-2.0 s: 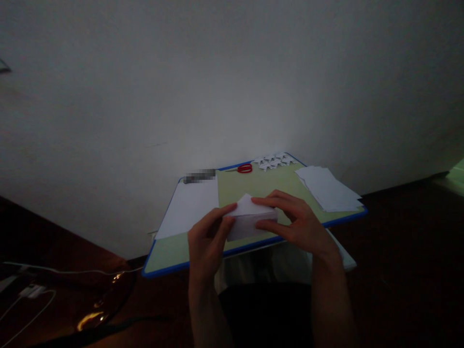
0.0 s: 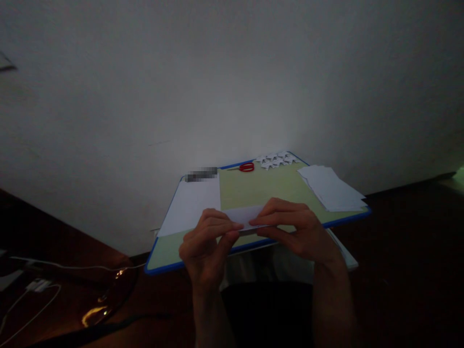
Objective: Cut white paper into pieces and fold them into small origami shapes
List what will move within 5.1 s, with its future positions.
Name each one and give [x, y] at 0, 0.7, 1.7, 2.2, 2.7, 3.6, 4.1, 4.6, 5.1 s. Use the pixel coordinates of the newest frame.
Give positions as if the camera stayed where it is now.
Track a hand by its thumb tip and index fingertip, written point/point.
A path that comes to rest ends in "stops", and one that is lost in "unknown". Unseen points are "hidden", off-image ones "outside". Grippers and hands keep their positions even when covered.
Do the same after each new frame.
folded white paper: [245, 218] [227, 209] [244, 203] [245, 221] [249, 228] [256, 232] [253, 223] [257, 237] [255, 236]
left hand: [238, 230]/[242, 230] [208, 220]/[207, 220] [232, 212]/[223, 200] [232, 214]/[234, 217] [240, 221]/[228, 208] [251, 220]/[248, 213] [241, 210]/[244, 209] [249, 215]/[256, 219] [243, 209]/[251, 214]
right hand: [258, 232]/[247, 225] [280, 206]/[278, 206] [261, 205]/[255, 195] [255, 219]/[259, 177] [260, 219]/[252, 199] [269, 211]/[260, 211] [261, 213]/[271, 169] [253, 220]/[255, 213] [268, 215]/[243, 214]

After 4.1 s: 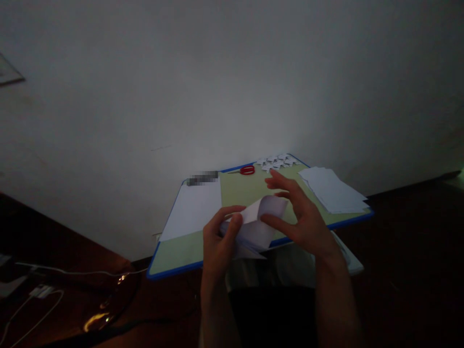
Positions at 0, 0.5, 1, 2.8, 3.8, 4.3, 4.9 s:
folded white paper: [254, 226] [258, 240] [256, 239] [242, 209] [241, 209] [224, 209] [225, 210]
left hand: [242, 213]/[245, 212] [250, 218]/[257, 222] [244, 212]/[252, 217] [228, 212]/[239, 199] [225, 206]/[230, 193] [207, 206]/[215, 194] [217, 204]/[222, 192]
right hand: [262, 215]/[271, 172] [254, 223]/[256, 216] [269, 218]/[244, 217] [237, 200]/[249, 214] [286, 190]/[263, 180] [235, 213]/[232, 193] [235, 208]/[228, 194]

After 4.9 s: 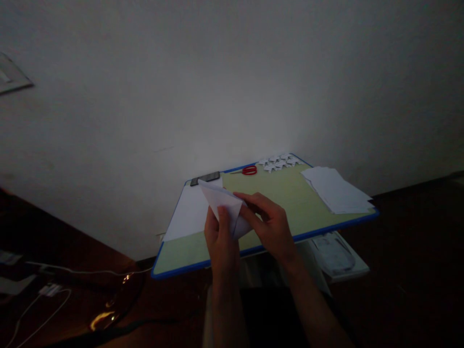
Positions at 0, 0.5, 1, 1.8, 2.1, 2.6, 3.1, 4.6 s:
folded white paper: [228, 211] [231, 212] [233, 213] [248, 229] [246, 227] [246, 226] [242, 231] [236, 235]
left hand: [221, 204]/[225, 192] [221, 207]/[224, 193] [227, 208]/[227, 195] [234, 227]/[227, 216] [231, 218]/[221, 206] [213, 209]/[220, 210] [201, 214]/[214, 216] [195, 217]/[210, 219]
right hand: [238, 208]/[232, 195] [243, 204]/[236, 195] [247, 203]/[242, 200] [261, 215]/[257, 216] [259, 214]/[255, 215] [259, 211]/[254, 213] [255, 215]/[249, 217] [246, 219]/[242, 221]

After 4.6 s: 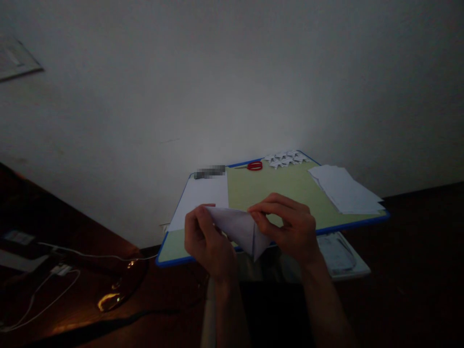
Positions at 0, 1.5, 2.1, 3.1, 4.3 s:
folded white paper: [241, 228] [241, 201] [237, 203] [234, 209] [239, 228]
left hand: [200, 208]/[215, 211] [220, 203]/[233, 222] [212, 208]/[228, 228] [207, 205]/[227, 222] [196, 205]/[214, 214]
right hand: [253, 212]/[248, 214] [263, 197]/[257, 194] [259, 201]/[252, 199] [253, 205]/[246, 203] [248, 215]/[242, 216]

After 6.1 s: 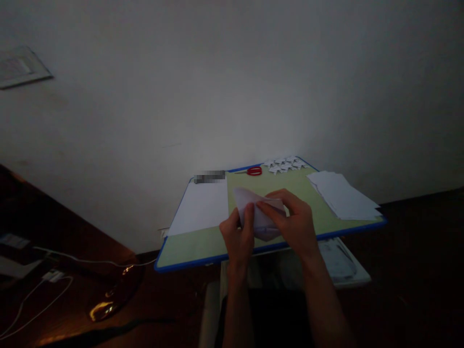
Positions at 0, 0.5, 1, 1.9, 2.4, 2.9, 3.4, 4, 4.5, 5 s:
folded white paper: [257, 213] [252, 214] [263, 194] [264, 204] [265, 204] [276, 216] [283, 225] [280, 225] [268, 228] [276, 232]
left hand: [250, 205]/[250, 224] [245, 203]/[250, 215] [260, 216]/[258, 200] [254, 211]/[258, 222] [254, 211]/[258, 224] [264, 214]/[265, 231] [270, 218]/[264, 238] [267, 215]/[259, 236] [257, 216]/[248, 237] [264, 220]/[255, 240]
right hand: [260, 204]/[263, 207] [257, 213]/[246, 201] [260, 203]/[266, 175] [263, 206]/[272, 184] [262, 208]/[269, 186] [278, 195]/[279, 197] [293, 190]/[297, 198] [280, 203]/[286, 200] [323, 182]/[312, 190] [292, 195]/[292, 202]

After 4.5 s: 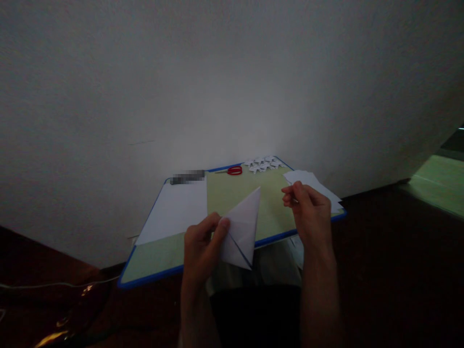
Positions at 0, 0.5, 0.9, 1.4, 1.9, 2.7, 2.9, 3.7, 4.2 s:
folded white paper: [240, 232] [247, 235] [248, 233] [244, 215] [244, 215] [243, 207] [233, 207] [244, 210] [257, 227]
left hand: [228, 220]/[219, 243] [235, 224]/[226, 246] [238, 222]/[227, 247] [229, 214]/[229, 233] [229, 213]/[229, 235] [225, 214]/[231, 229] [214, 212]/[221, 230] [229, 215]/[232, 231] [247, 223]/[249, 236]
right hand: [291, 182]/[282, 190] [262, 197]/[264, 203] [265, 190]/[267, 191] [255, 188]/[256, 214] [256, 188]/[258, 215] [264, 189]/[257, 215] [274, 187]/[251, 214] [272, 186]/[258, 213] [279, 186]/[266, 205]

